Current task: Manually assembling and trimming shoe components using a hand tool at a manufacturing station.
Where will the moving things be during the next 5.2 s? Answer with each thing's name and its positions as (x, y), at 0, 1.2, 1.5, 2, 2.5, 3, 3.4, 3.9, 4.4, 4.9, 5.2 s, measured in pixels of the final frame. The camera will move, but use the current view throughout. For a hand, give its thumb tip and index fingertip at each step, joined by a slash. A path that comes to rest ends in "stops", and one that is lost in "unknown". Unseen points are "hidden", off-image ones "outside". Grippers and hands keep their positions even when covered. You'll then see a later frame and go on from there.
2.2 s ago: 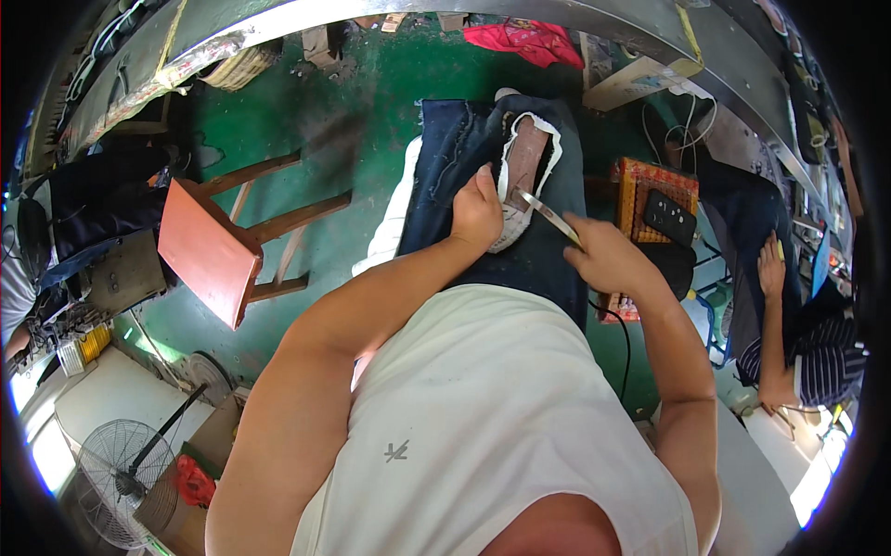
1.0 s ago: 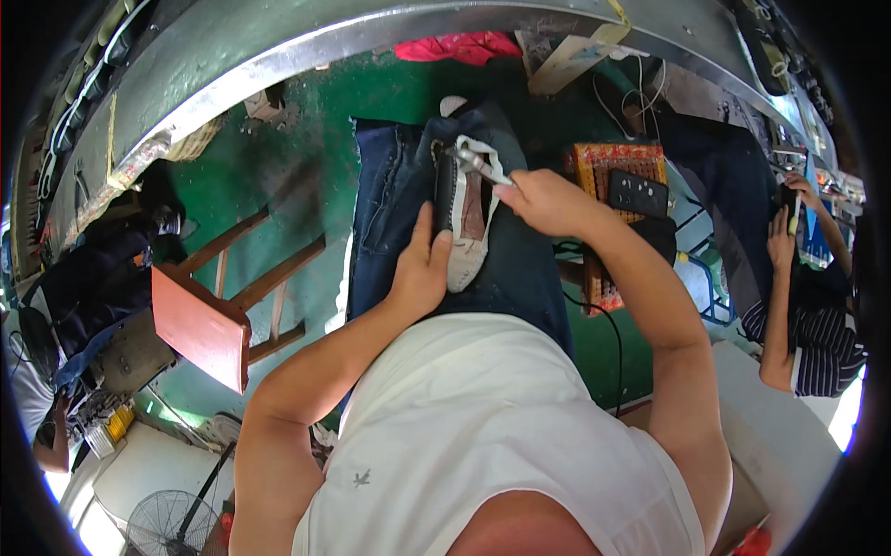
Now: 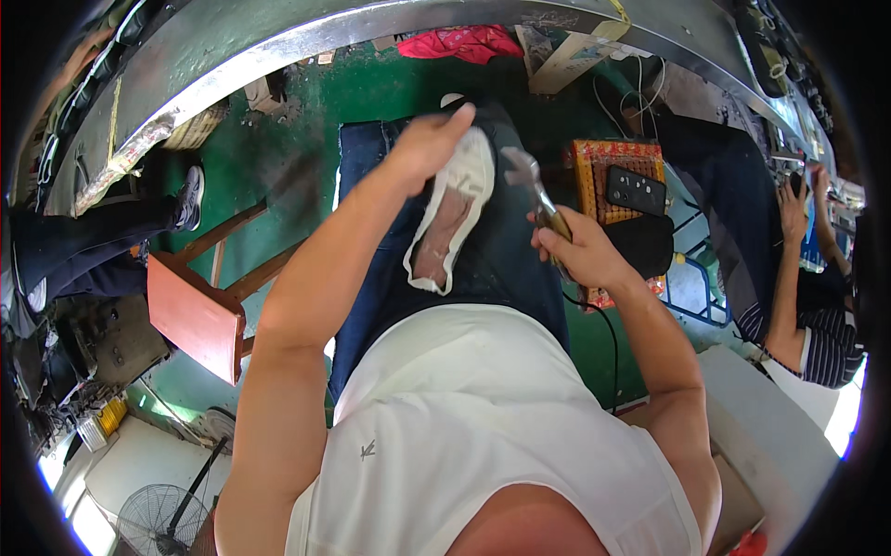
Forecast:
metal lasting pliers: (540, 199) (515, 229) (522, 208) (525, 177) (538, 194) (507, 179) (507, 133) (506, 141) (505, 183) (526, 185) (509, 142)
black loafer on a last: (451, 211) (474, 214) (478, 208) (484, 201) (450, 206) outside outside outside outside hidden hidden
black loafer on a last: hidden hidden hidden hidden hidden hidden hidden outside outside (451, 206) (450, 203)
left hand: (465, 123)/(464, 136) (470, 227)/(446, 173) (470, 226)/(450, 170) (481, 224)/(477, 178) (439, 233)/(430, 178) unknown
right hand: (539, 239)/(533, 227) (535, 254)/(534, 242) (541, 223)/(539, 203) (531, 194)/(530, 208) (538, 221)/(535, 230) (522, 189)/(516, 211) (524, 143)/(517, 167) (517, 146)/(508, 169) (516, 194)/(508, 217) (519, 208)/(516, 214) (480, 188)/(504, 166)

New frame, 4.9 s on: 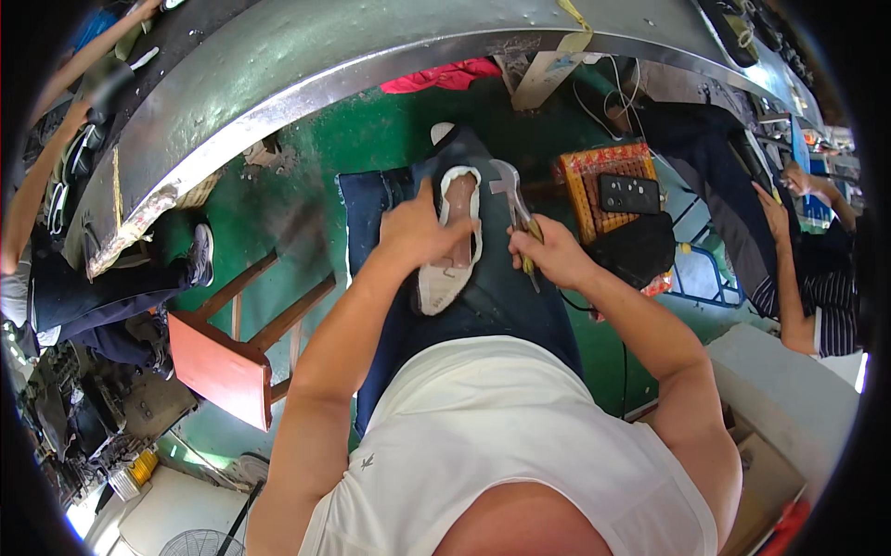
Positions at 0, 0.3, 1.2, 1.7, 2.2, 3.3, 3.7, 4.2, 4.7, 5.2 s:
metal lasting pliers: (518, 210) (496, 171) (497, 216) (510, 226) (500, 213) (512, 277) (485, 281) (492, 267) (488, 273) (504, 221)
black loafer on a last: (451, 242) (449, 240) (462, 273) (469, 284) (463, 231) (466, 249) (470, 243) (472, 249) (458, 232) (467, 238)
left hand: (471, 225)/(424, 185) (451, 185)/(442, 165) (477, 312)/(435, 220) (455, 237)/(475, 244) (417, 202)/(430, 176) (465, 297)/(438, 240) (472, 295)/(433, 241) (450, 277)/(448, 243) (418, 245)/(423, 232) (454, 248)/(442, 213)
right hand: (515, 234)/(513, 240) (475, 220)/(495, 194) (481, 254)/(473, 219) (490, 269)/(490, 231) (474, 285)/(486, 211) (540, 294)/(525, 270) (528, 280)/(515, 266) (536, 288)/(544, 275) (513, 291)/(511, 274) (524, 244)/(532, 238)

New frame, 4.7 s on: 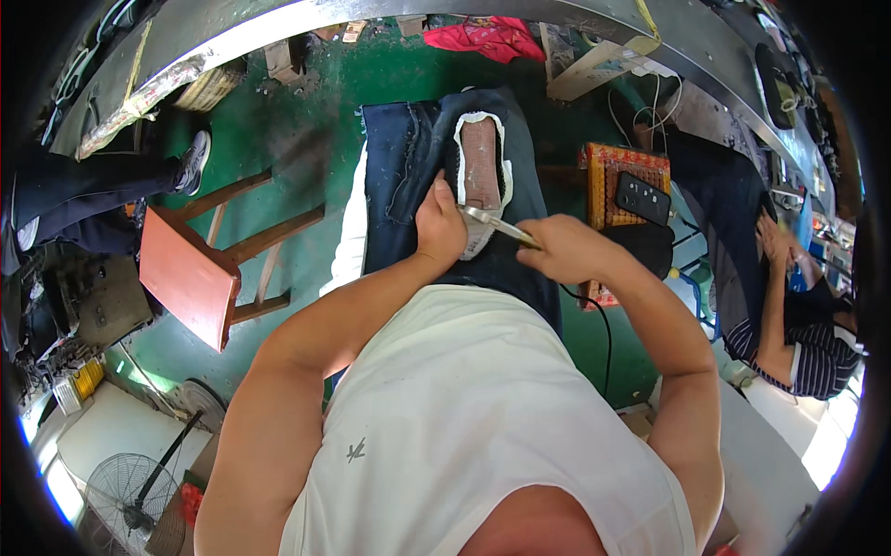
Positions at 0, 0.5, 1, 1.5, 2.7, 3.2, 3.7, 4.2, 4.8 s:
metal lasting pliers: (501, 227) (527, 183) (509, 150) (533, 184) (519, 213) (503, 212) (500, 204) (542, 176) (514, 206)
black loafer on a last: (479, 181) (489, 187) (487, 188) (490, 190) (487, 200) (476, 195) (482, 191) (497, 194) (487, 192)
left hand: (438, 180)/(442, 172) (475, 192)/(471, 156) (486, 208)/(483, 166) (479, 242)/(447, 181) (457, 197)/(458, 192) (468, 189)/(457, 158) (472, 187)/(461, 148) (491, 201)/(502, 167) (479, 226)/(467, 155)
right hand: (522, 249)/(523, 234) (541, 210)/(549, 208) (517, 164)/(534, 174) (536, 210)/(543, 229) (542, 249)/(541, 242) (514, 241)/(521, 232) (493, 229)/(497, 235) (537, 191)/(527, 207) (524, 222)/(529, 228)

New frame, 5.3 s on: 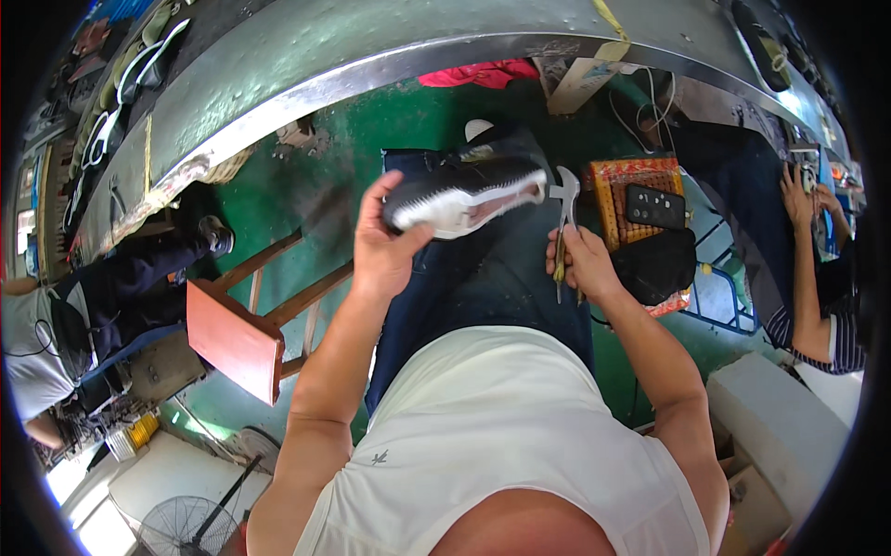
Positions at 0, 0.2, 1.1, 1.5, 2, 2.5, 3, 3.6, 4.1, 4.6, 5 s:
metal lasting pliers: (568, 211) (552, 219) (479, 238) (499, 249) (497, 240) (482, 228) (464, 243) (502, 217) (615, 94) outside outside
black loafer on a last: (465, 195) (455, 202) (453, 216) (458, 215) (459, 210) (455, 210) (460, 209) (457, 216) (405, 170) outside outside
left hand: (428, 219)/(409, 176) (426, 236)/(407, 198) (426, 235)/(408, 219) (435, 230)/(417, 219) (436, 226)/(428, 198) (426, 216)/(424, 196) (425, 202)/(408, 206) (437, 240)/(422, 217) (329, 195)/(339, 168) outside outside
right hand: (565, 227)/(550, 242) (546, 238)/(540, 247) (490, 267)/(490, 260) (508, 284)/(514, 287) (508, 279)/(512, 275) (495, 263)/(504, 255) (490, 266)/(491, 250) (495, 266)/(497, 253) (607, 136)/(610, 115) outside (652, 5)/(669, 0)

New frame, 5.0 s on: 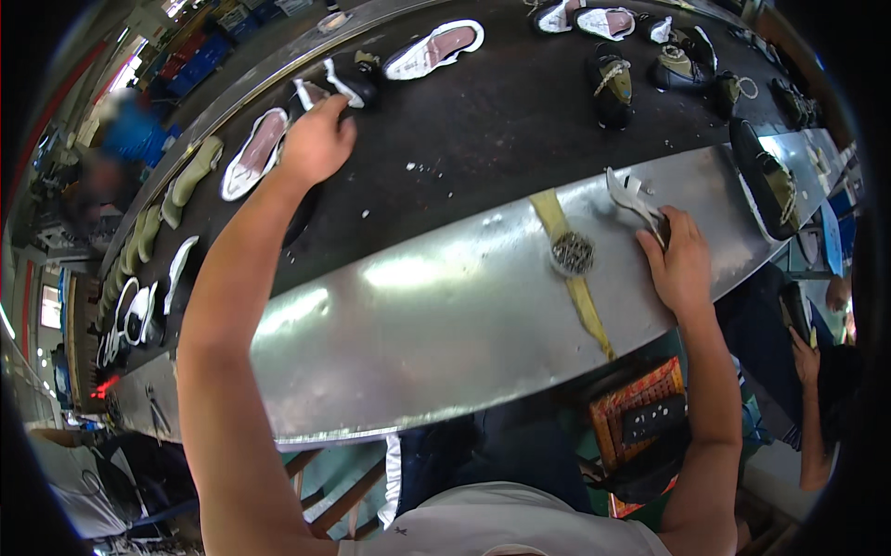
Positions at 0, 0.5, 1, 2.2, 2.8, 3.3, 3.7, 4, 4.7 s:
metal lasting pliers: (640, 207) (636, 208) (589, 394) (541, 515) (576, 474) (535, 519) (473, 505) (456, 477) (497, 555)
black loafer on a last: (434, 50) (418, 60) (296, 383) (296, 383) (490, 527) (460, 518) (458, 524) (459, 527) outside
left hand: (347, 121)/(346, 99) (421, 67)/(395, 89) (300, 470)/(256, 467) (305, 458)/(257, 430) (482, 550)/(462, 517) (449, 509)/(434, 473) (444, 513)/(434, 485) (447, 522)/(436, 495) outside
right hand: (645, 232)/(664, 210) (638, 237)/(657, 214) (582, 410)/(598, 378) (552, 540)/(552, 523) (564, 492)/(568, 482) (537, 543)/(529, 523) (478, 532)/(483, 513) (448, 515)/(468, 489) outside

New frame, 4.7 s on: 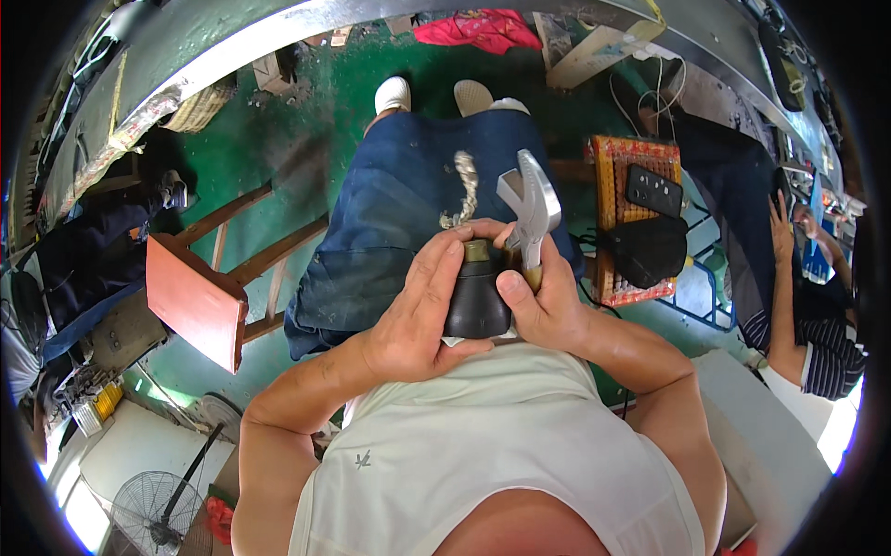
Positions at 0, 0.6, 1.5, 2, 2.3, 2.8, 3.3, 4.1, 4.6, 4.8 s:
metal lasting pliers: (530, 222) (517, 125) (534, 234) (495, 218) (491, 215) (541, 184) (494, 147) (567, 200) (552, 230) (531, 224)
black loafer on a last: (476, 285) (480, 211) (492, 202) (482, 205) (473, 185) (486, 187) (483, 195) (481, 172) (481, 201) (487, 204)
left hand: (488, 345)/(466, 238) (483, 260)/(464, 172) (482, 251)/(475, 199) (464, 222)/(470, 194) (424, 178)/(454, 190) (467, 189)/(457, 158) (476, 216)/(477, 186) (455, 241)/(436, 168) (454, 145)/(471, 159) (456, 193)/(461, 179)
right hand: (493, 273)/(498, 241) (507, 168)/(501, 167) (556, 262)/(549, 235) (547, 247)/(549, 232) (521, 241)/(527, 230) (548, 221)/(560, 226) (509, 178)/(527, 189) (568, 215)/(556, 231) (561, 264)/(553, 247) (558, 262)/(557, 251)

